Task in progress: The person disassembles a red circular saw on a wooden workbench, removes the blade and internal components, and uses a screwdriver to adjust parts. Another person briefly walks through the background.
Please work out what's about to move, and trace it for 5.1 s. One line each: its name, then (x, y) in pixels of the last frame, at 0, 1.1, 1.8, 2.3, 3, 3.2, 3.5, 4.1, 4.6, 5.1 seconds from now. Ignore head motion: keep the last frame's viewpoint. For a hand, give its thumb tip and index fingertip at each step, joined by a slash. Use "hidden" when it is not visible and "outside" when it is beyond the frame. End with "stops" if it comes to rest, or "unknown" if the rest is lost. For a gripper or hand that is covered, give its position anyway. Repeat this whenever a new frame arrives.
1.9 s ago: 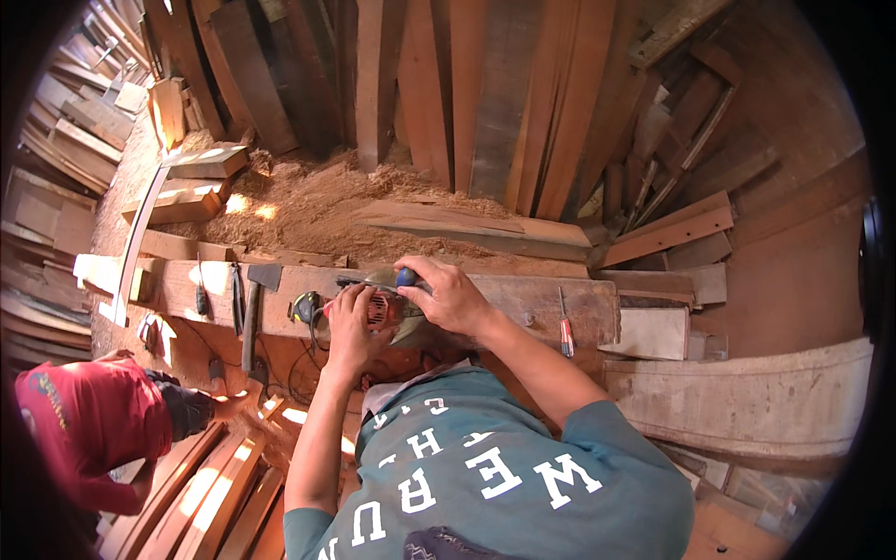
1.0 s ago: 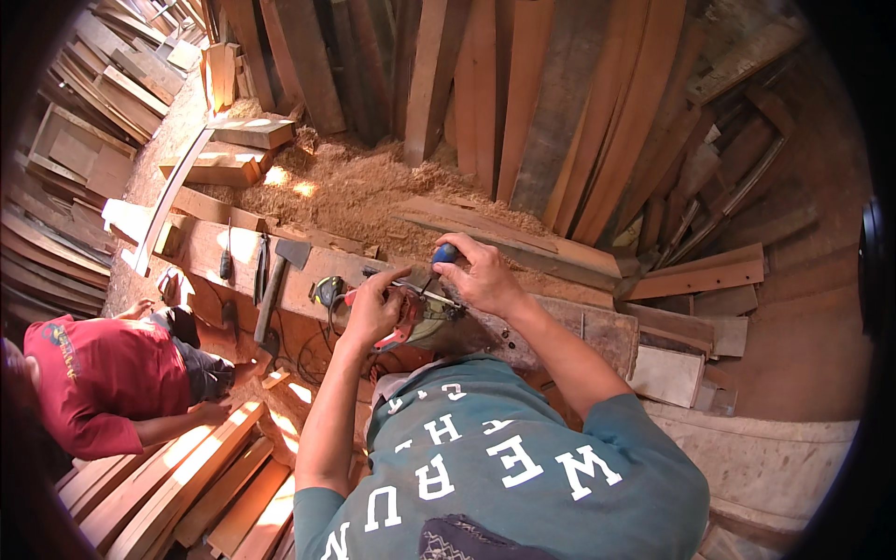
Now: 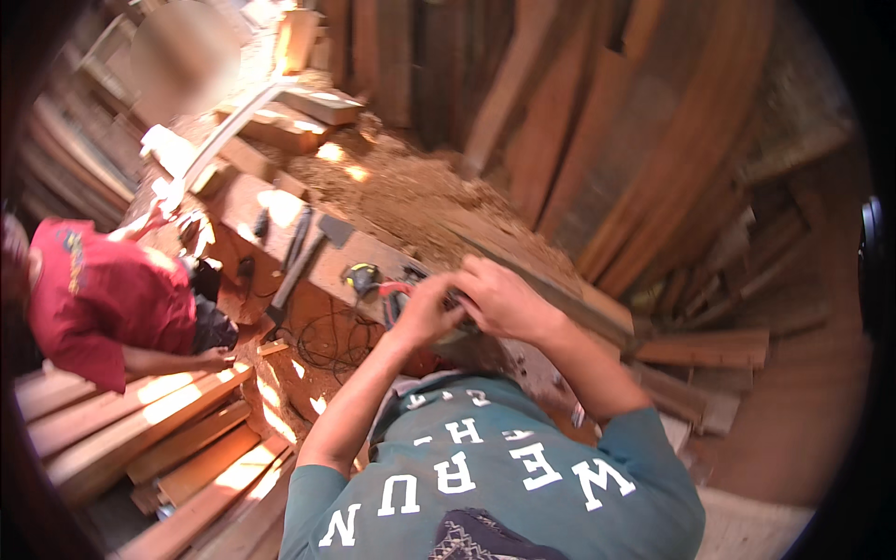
blue-handled screwdriver: (455, 295) (473, 295) (378, 322) (307, 386) (337, 358) (345, 379) (341, 400) (317, 413) (312, 460) (340, 395)
red circular saw motor housing with handle: (403, 308) (416, 303) (423, 311) stops
grey circular saw blade guard and base: (465, 329) (465, 329) (442, 305) (443, 320) (453, 304) stops
small dark screw: hidden hidden hidden hidden (483, 289) (483, 291) (484, 294) (484, 301) (400, 283) (338, 268)
left hand: (467, 307)/(465, 290) (487, 300)/(469, 291) (408, 314)/(405, 315) (332, 360)/(336, 363) (355, 355)/(347, 347) (359, 381)/(349, 377) (349, 405)/(341, 404) (326, 424)/(318, 421) (321, 462)/(316, 462) (352, 398)/(351, 402)
right hand: (464, 303)/(455, 286) (469, 313)/(471, 294) (467, 307)/(463, 297) (458, 298)/(465, 292) (494, 275)/(494, 268) (521, 280)/(522, 274) (531, 329)/(535, 322) (480, 306)/(486, 296) (348, 263)/(342, 263) (356, 273)/(360, 254)

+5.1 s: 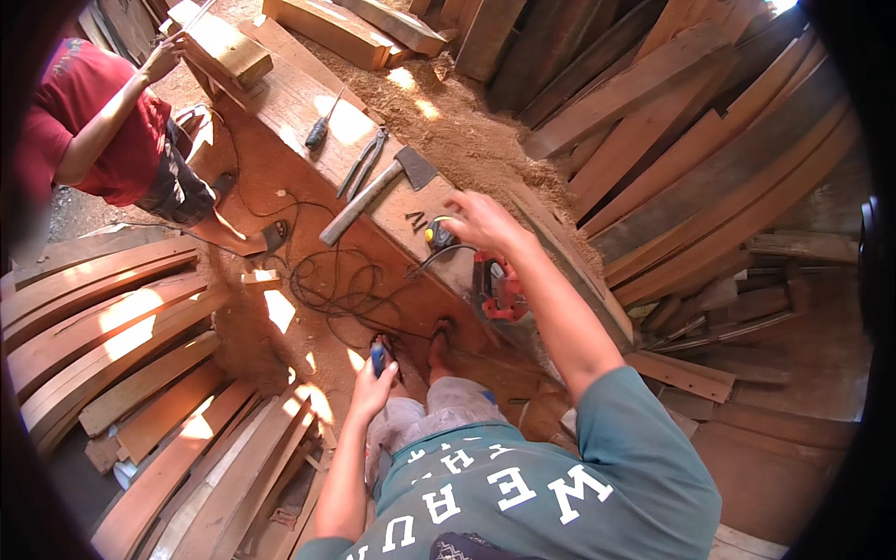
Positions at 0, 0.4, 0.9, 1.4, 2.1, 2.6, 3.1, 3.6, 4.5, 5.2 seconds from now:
blue-handled screwdriver: (378, 358) (464, 270) (450, 285) (450, 284) (429, 303) (488, 322) (482, 313) (398, 320) (382, 304) (360, 282)
red circular saw motor housing with handle: (501, 287) (511, 286) (511, 289) (527, 293) (532, 281) (534, 290) (523, 288) (469, 306) (451, 308) (430, 293)
grey circular saw blade guard and base: (526, 284) (526, 284) (526, 284) (526, 284) (535, 304) (536, 302) (522, 290) stops
left hand: (394, 364)/(389, 368) (479, 267)/(463, 281) (477, 291)/(447, 294) (477, 290)/(447, 294) (450, 294)/(449, 283) (481, 330)/(508, 297) (510, 316)/(501, 297) (428, 300)/(428, 302) (409, 293)/(412, 301) (393, 275)/(395, 282)
right hand: (447, 228)/(450, 207) (524, 306)/(538, 267) (527, 306)/(536, 276) (548, 307)/(557, 271) (541, 271)/(540, 241) (533, 268)/(522, 247) (486, 242)/(478, 255) (473, 245)/(467, 265) (472, 303)/(477, 298) (458, 291)/(465, 287)

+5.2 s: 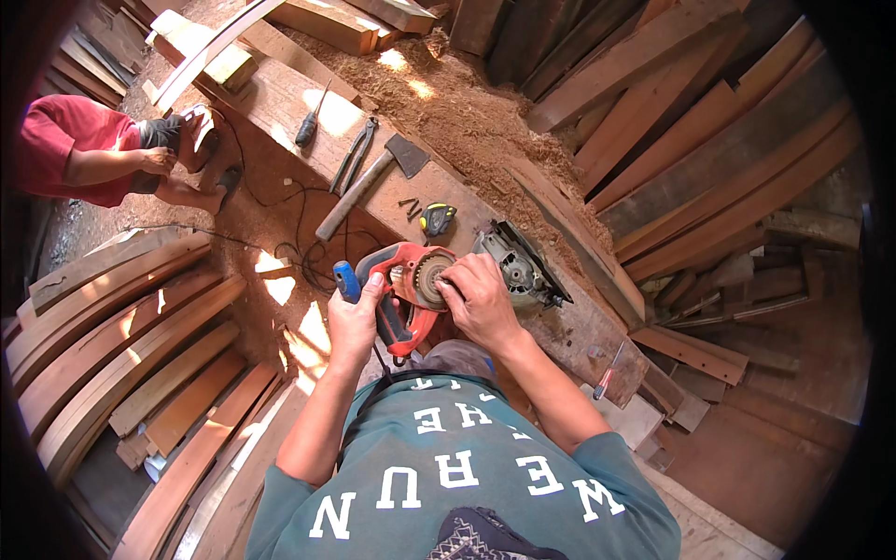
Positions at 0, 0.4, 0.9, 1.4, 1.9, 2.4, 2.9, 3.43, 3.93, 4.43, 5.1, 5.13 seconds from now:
blue-handled screwdriver: (347, 281) (349, 283) (348, 276) (448, 293) (457, 305) (460, 315) (457, 316) (455, 313) (450, 314) (422, 266) (398, 184) (396, 185)
red circular saw motor housing with handle: (409, 291) (408, 298) (417, 332) (422, 354) (423, 360) (424, 365) (421, 373) (418, 371) (418, 360) (471, 364) stops
left hand: (377, 272)/(382, 277) (379, 277)/(385, 280) (375, 275)/(394, 290) (432, 313)/(439, 317) (441, 336)/(454, 330) (441, 337)/(453, 333) (445, 336)/(453, 335) (438, 332)/(450, 332) (433, 340)/(441, 334) (423, 280)/(419, 275) (386, 201)/(384, 186) (385, 202)/(384, 186)
right hand: (442, 284)/(447, 280) (443, 290)/(446, 284) (465, 326)/(468, 320) (469, 366)/(474, 359) (444, 396)/(465, 349) (451, 401)/(469, 362) (452, 408)/(469, 370) (448, 405)/(463, 364) (441, 391)/(458, 351) (477, 394)/(504, 367) (480, 388)/(507, 358) (479, 388)/(506, 356)

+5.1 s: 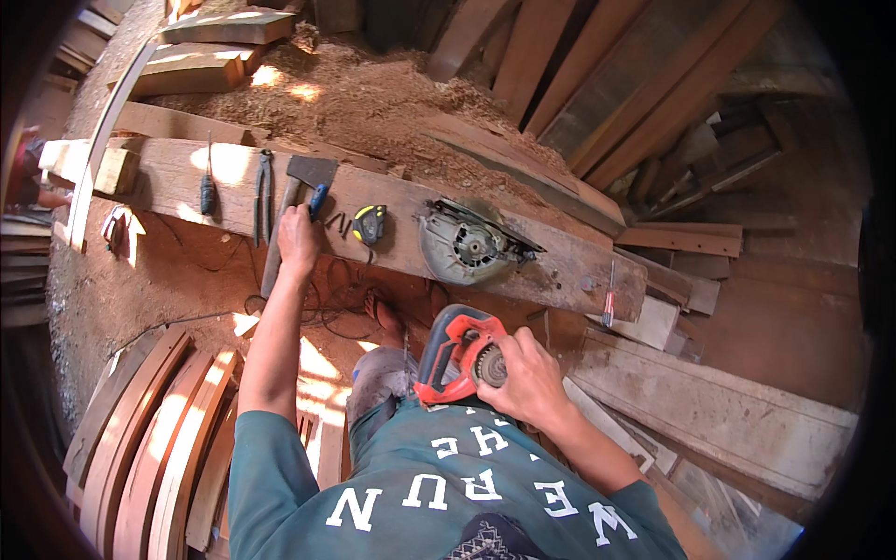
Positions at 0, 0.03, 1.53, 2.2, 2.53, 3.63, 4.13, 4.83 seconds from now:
red circular saw motor housing with handle: (461, 356) (458, 356) (559, 329) (522, 313) (520, 311) (564, 289) (557, 289) (569, 290)
left hand: (314, 222)/(306, 209) (314, 224)/(306, 209) (494, 323)/(491, 312) (522, 319)/(509, 311) (523, 320)/(508, 311) (576, 305)/(552, 284) (563, 301)/(545, 280) (582, 308)/(560, 283)
right hand: (483, 381)/(498, 340) (482, 381)/(496, 339) (586, 347)/(595, 312) (558, 321)/(569, 285) (553, 319)/(563, 284) (586, 297)/(596, 257) (578, 297)/(588, 255) (589, 297)/(599, 259)

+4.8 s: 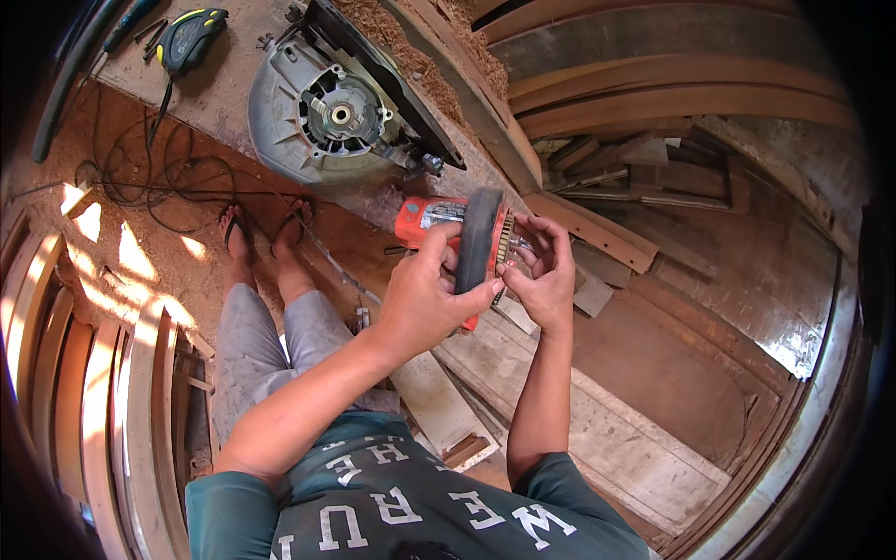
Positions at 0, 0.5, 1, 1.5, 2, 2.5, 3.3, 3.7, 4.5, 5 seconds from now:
red circular saw motor housing with handle: (468, 245) (433, 252) (419, 241) (415, 243) (417, 243) (427, 238) (455, 227) stops
small round metal bearing: (342, 113) (342, 113) (342, 113) (342, 113) (342, 113) (342, 113) (347, 124) (348, 141) (351, 186) (330, 237)
left hand: (490, 284)/(464, 232) (413, 281)/(406, 229) (304, 225)/(321, 175) (283, 177)/(331, 125) (281, 186)/(329, 122) (249, 236)/(263, 180) (179, 269)/(191, 219) (178, 267)/(196, 217) (257, 228)/(269, 200) (300, 245)/(313, 221)
right hand: (497, 267)/(529, 217) (461, 285)/(490, 241) (446, 274)/(477, 230) (444, 275)/(476, 228) (444, 276)/(474, 227) (457, 252)/(485, 214) (350, 135)/(357, 126) (343, 137)/(356, 127) (353, 198)/(365, 192) (341, 262)/(352, 240)

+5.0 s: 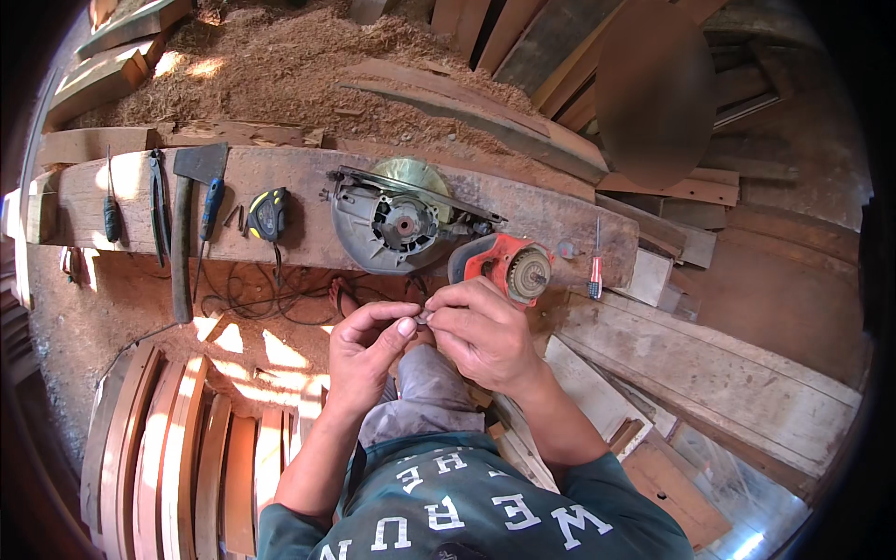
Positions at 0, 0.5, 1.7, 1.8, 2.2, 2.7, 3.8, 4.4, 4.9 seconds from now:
small round metal bearing: (423, 316) (426, 323) (423, 329) (424, 328) (427, 329) (424, 333) (373, 333) (378, 327) (391, 331)
left hand: (409, 324)/(412, 307) (415, 331)/(408, 300) (417, 334)/(420, 336) (418, 333)/(420, 336) (421, 332)/(422, 337) (416, 334)/(417, 338) (366, 332)/(370, 335) (371, 327)/(374, 328) (386, 331)/(389, 330)
right hand: (436, 326)/(434, 315) (438, 331)/(439, 317) (432, 344)/(431, 322) (432, 344)/(433, 323) (435, 344)/(438, 325) (434, 348)/(434, 322) (429, 255)/(412, 229) (434, 254)/(416, 229) (397, 330)/(397, 322)

